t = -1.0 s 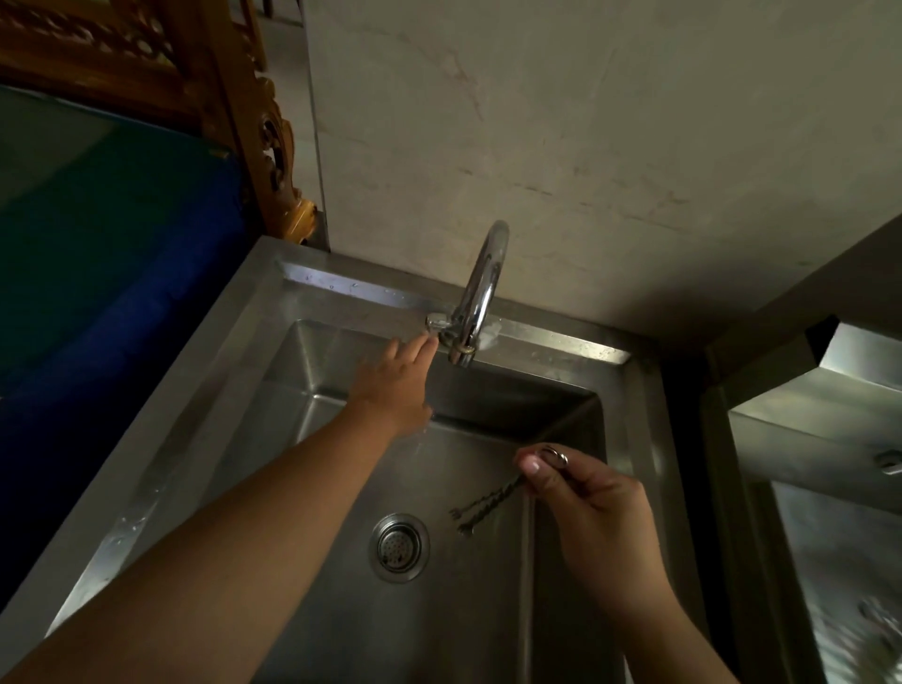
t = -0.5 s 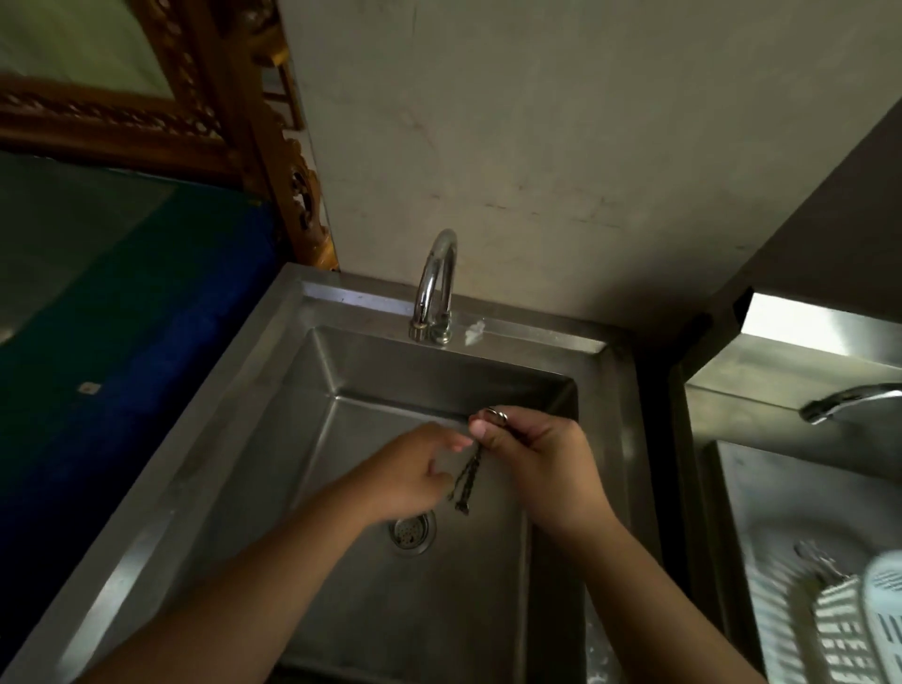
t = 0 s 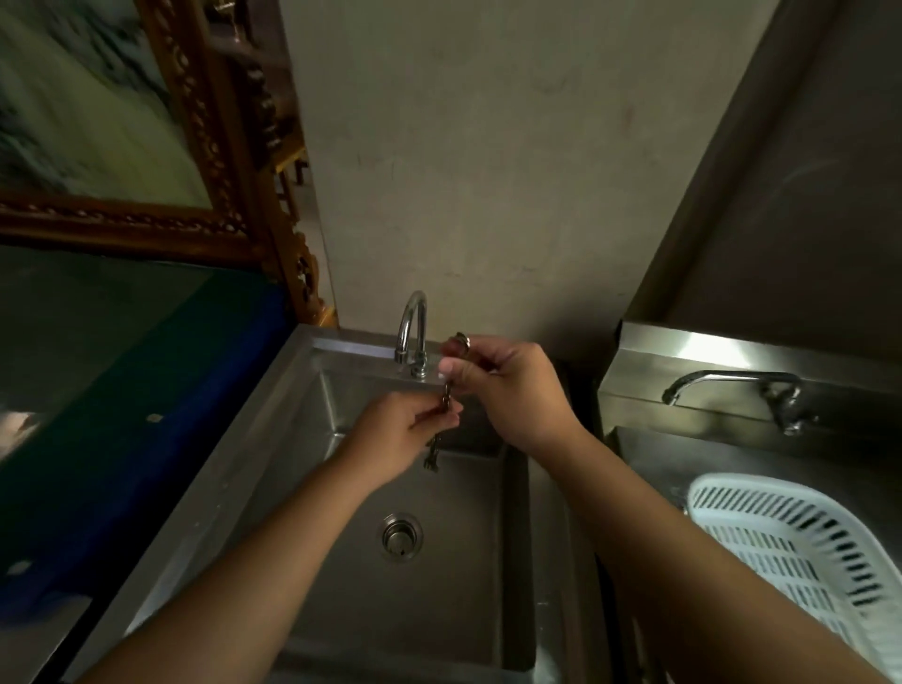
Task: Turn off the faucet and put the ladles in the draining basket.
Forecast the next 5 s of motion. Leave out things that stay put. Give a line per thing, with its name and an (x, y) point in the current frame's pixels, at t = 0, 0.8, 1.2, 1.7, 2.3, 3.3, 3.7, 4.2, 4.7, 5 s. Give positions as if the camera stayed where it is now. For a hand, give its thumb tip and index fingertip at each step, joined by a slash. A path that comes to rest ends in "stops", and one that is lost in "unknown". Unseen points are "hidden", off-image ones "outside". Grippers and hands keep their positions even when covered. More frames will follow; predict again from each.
long twisted metal spoon with fork end: (447, 399) (402, 470) (609, 560) outside outside outside stops
long twisted metal spoon with fork end: (447, 399) (397, 467) (594, 547) outside outside outside outside (828, 682) outside outside
long twisted metal spoon with fork end: (447, 399) (397, 466) (588, 542) outside outside outside outside (799, 673) (800, 676) (830, 682)
left hand: (454, 418)/(460, 406) (422, 484)/(427, 483) (606, 548)/(612, 551) outside outside/(850, 670) (865, 674)/(843, 650) (878, 679)/(856, 655) (823, 656)/(796, 624) (825, 662)/(794, 629) (845, 662)/(809, 636)
right hand: (444, 365)/(439, 368) (412, 455)/(400, 442) (604, 612)/(606, 599) outside outside outside outside outside outside outside

